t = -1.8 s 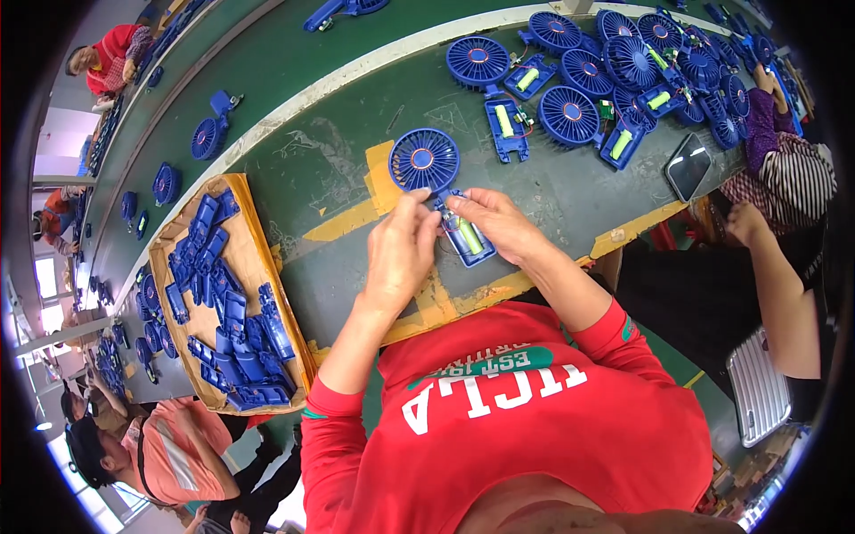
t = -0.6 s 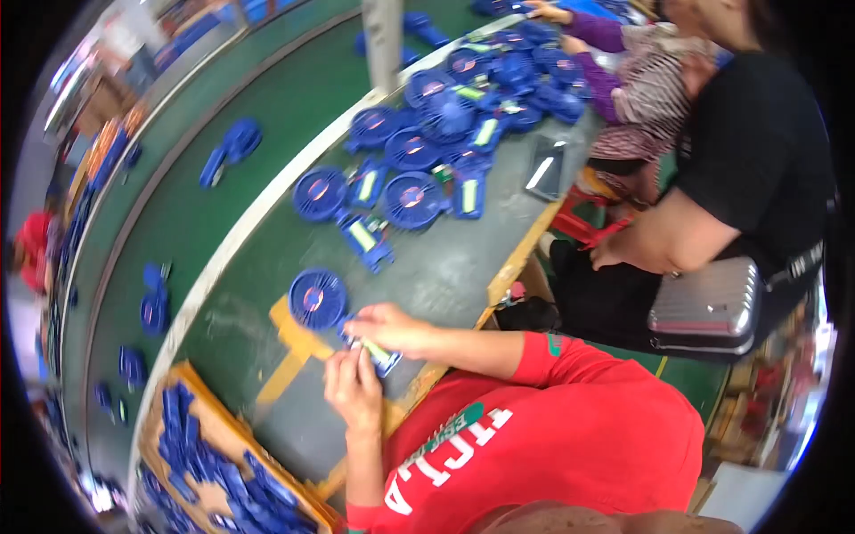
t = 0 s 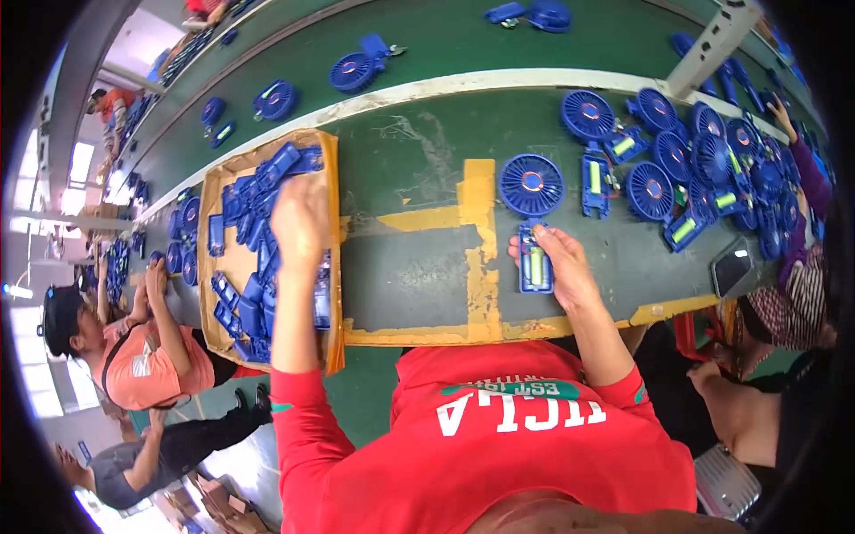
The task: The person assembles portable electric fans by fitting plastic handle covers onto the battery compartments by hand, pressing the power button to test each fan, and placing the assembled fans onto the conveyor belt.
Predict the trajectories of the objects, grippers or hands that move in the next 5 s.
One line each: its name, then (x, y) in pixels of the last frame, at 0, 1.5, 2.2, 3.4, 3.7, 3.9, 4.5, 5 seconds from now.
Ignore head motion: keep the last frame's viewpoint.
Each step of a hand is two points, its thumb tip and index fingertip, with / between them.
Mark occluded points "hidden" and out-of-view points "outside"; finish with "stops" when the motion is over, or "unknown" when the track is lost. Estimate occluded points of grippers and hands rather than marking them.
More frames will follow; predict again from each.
blue handheld fan: (532, 207) (540, 207) (541, 206) (534, 205) (532, 207) (531, 207) (533, 212) (552, 209)
blue plastic handle cover: hidden (460, 222) (467, 232) (517, 258) (516, 260) (516, 260) (522, 264) (529, 261)
left hand: (318, 190)/(313, 177) (513, 269)/(511, 245) (436, 238)/(458, 205) (516, 288)/(489, 239) (518, 292)/(489, 243) (516, 292)/(489, 243) (522, 300)/(495, 249) (528, 281)/(519, 286)
right hand: (538, 227)/(526, 232) (524, 235)/(519, 231) (522, 244)/(517, 232) (531, 258)/(511, 226) (528, 265)/(508, 229) (527, 263)/(508, 228) (521, 253)/(510, 234) (545, 251)/(522, 230)

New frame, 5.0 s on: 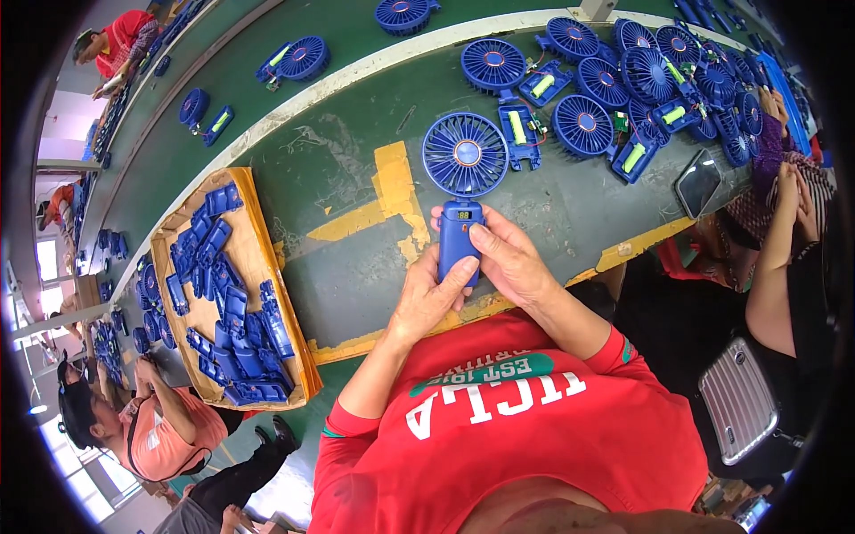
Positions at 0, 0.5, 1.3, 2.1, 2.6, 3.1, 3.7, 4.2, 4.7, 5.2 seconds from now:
blue handheld fan: (464, 184) (482, 192) (461, 178) (168, 113) (238, 87) stops
blue plastic handle cover: (460, 243) (467, 253) (464, 239) (314, 152) (239, 114) stops
blue handheld fan: (198, 112) (198, 112) (198, 112) (198, 112) (198, 33) hidden (433, 179) (404, 204) (387, 215) (422, 221)
left hand: (470, 260)/(466, 265) (479, 274)/(459, 256) (470, 250)/(470, 256) (201, 137)/(189, 141) (276, 91)/(278, 73) (320, 103)/(313, 83) (435, 217)/(421, 194) (414, 180)/(369, 157) (366, 209)/(344, 169) (421, 219)/(380, 169)
right hand: (477, 225)/(452, 208) (475, 239)/(461, 208) (460, 219)/(448, 204) (460, 204)/(452, 199) (457, 203)/(448, 196) (460, 191)/(454, 182) (475, 239)/(479, 216) (451, 267)/(458, 242) (467, 230)/(458, 238) (441, 268)/(442, 267)

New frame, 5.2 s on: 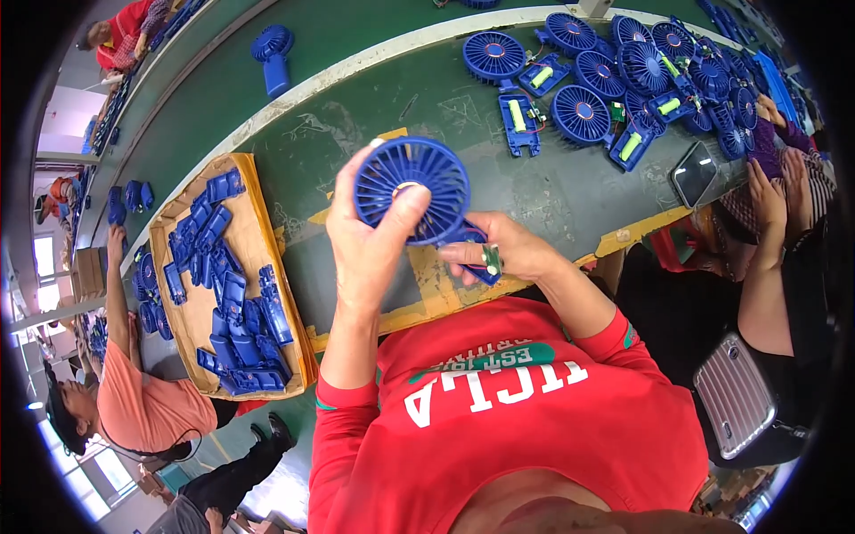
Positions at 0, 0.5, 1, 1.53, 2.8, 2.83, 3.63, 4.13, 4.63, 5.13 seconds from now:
blue handheld fan: (425, 203) (430, 202) (443, 189) (449, 183) stops
left hand: (426, 195)/(385, 149) (420, 185)/(392, 163) (466, 228)/(456, 211) (445, 233)/(440, 220) (443, 223)/(436, 221) (443, 223)/(437, 221) (442, 239)/(456, 207) (445, 238)/(458, 211) (446, 234)/(460, 208) (449, 229)/(451, 215)
right hand: (443, 249)/(443, 250) (448, 239)/(449, 251) (457, 219)/(455, 231) (464, 214)/(449, 219) (469, 205)/(451, 211) (469, 205)/(451, 211) (462, 230)/(445, 213) (473, 212)/(453, 213) (472, 212)/(452, 217) (465, 208)/(452, 213)

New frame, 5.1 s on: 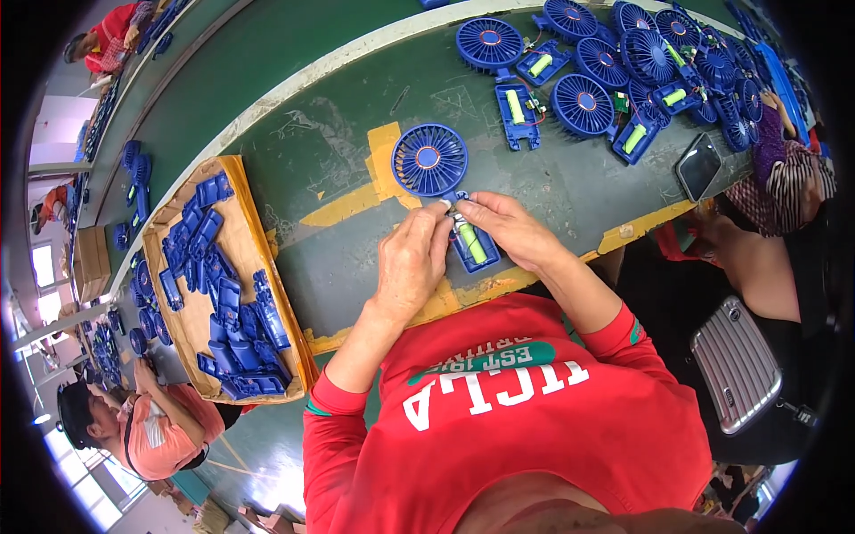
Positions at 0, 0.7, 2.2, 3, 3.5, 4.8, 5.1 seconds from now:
blue handheld fan: (441, 184) (455, 173) (449, 172) (449, 172) (444, 173) (438, 179) (438, 179)
blue plastic handle cover: hidden hidden (387, 212) (396, 208) (418, 229) (445, 234) (448, 235)
left hand: (444, 227)/(446, 214) (349, 235)/(350, 218) (395, 251)/(389, 246) (398, 232)/(380, 198) (436, 255)/(395, 234) (462, 261)/(417, 214) (464, 263)/(419, 215)
right hand: (461, 205)/(447, 209) (470, 198)/(455, 204) (463, 195)/(447, 199) (463, 196)/(445, 200) (469, 215)/(443, 198) (459, 239)/(436, 198) (451, 230)/(436, 199)

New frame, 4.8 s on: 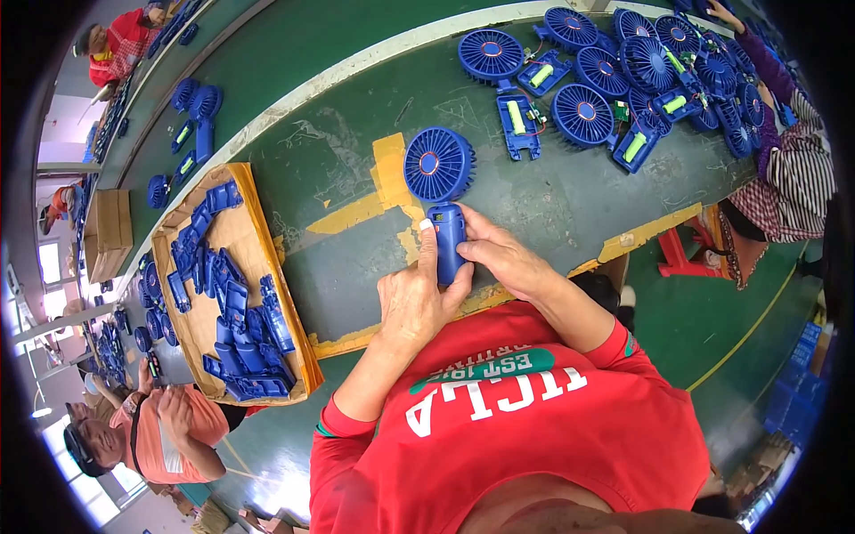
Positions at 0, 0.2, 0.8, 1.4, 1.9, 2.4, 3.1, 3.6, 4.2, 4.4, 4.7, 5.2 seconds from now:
blue handheld fan: (442, 190) (439, 192) (428, 192) (407, 221) (386, 256) (409, 238) (361, 254) (324, 258) (312, 224) (320, 224) (332, 219) outside
blue plastic handle cover: (449, 243) (451, 245) (446, 241) (436, 255) (421, 265) (433, 254) (402, 276) (376, 275) (355, 246) (358, 244) (368, 248) (363, 5)
left hand: (465, 269)/(422, 223) (467, 272)/(423, 224) (462, 259)/(443, 243) (465, 261)/(449, 238) (459, 260)/(439, 258) (467, 260)/(450, 247) (461, 257)/(456, 262) (439, 247)/(446, 247) (397, 240)/(411, 230) (395, 236)/(411, 225) (398, 236)/(409, 226) (379, 29)/(363, 34)
right hand: (462, 248)/(441, 208) (454, 239)/(440, 208) (461, 225)/(445, 208) (450, 233)/(438, 206) (445, 236)/(432, 200) (465, 210)/(453, 176) (426, 230)/(415, 207) (403, 223)/(390, 197) (375, 200)/(366, 198) (374, 199)/(364, 197) (378, 185)/(362, 203) (369, 201)/(356, 211)

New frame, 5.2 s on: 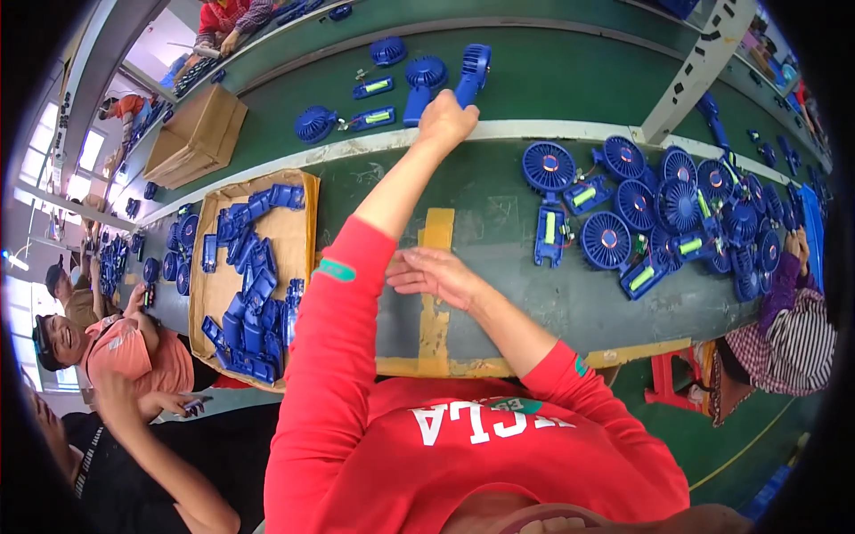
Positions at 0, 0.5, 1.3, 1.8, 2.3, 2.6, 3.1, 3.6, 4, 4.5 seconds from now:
blue handheld fan: (473, 73) (497, 68) stops
blue plastic handle cover: (464, 95) (492, 85) stops
blue handheld fan: (322, 124) (322, 124) (345, 79) (381, 239) (389, 276) (397, 281) (381, 286) (349, 257) (348, 252) (384, 271)
left hand: (467, 110)/(452, 108) (386, 78)/(359, 71) (368, 74)/(316, 69) (404, 234)/(353, 200) (402, 292)/(378, 238) (403, 289)/(376, 262) (374, 305)/(350, 271) (318, 260)/(315, 231) (314, 251)/(315, 220) (354, 257)/(347, 209)
right hand: (408, 253)/(394, 257) (401, 259)/(387, 260) (416, 241)/(405, 239) (444, 231)/(443, 212) (448, 293)/(445, 269) (445, 319)/(445, 291) (458, 282)/(467, 265) (445, 278)/(452, 259) (460, 279)/(444, 269) (430, 280)/(422, 291)

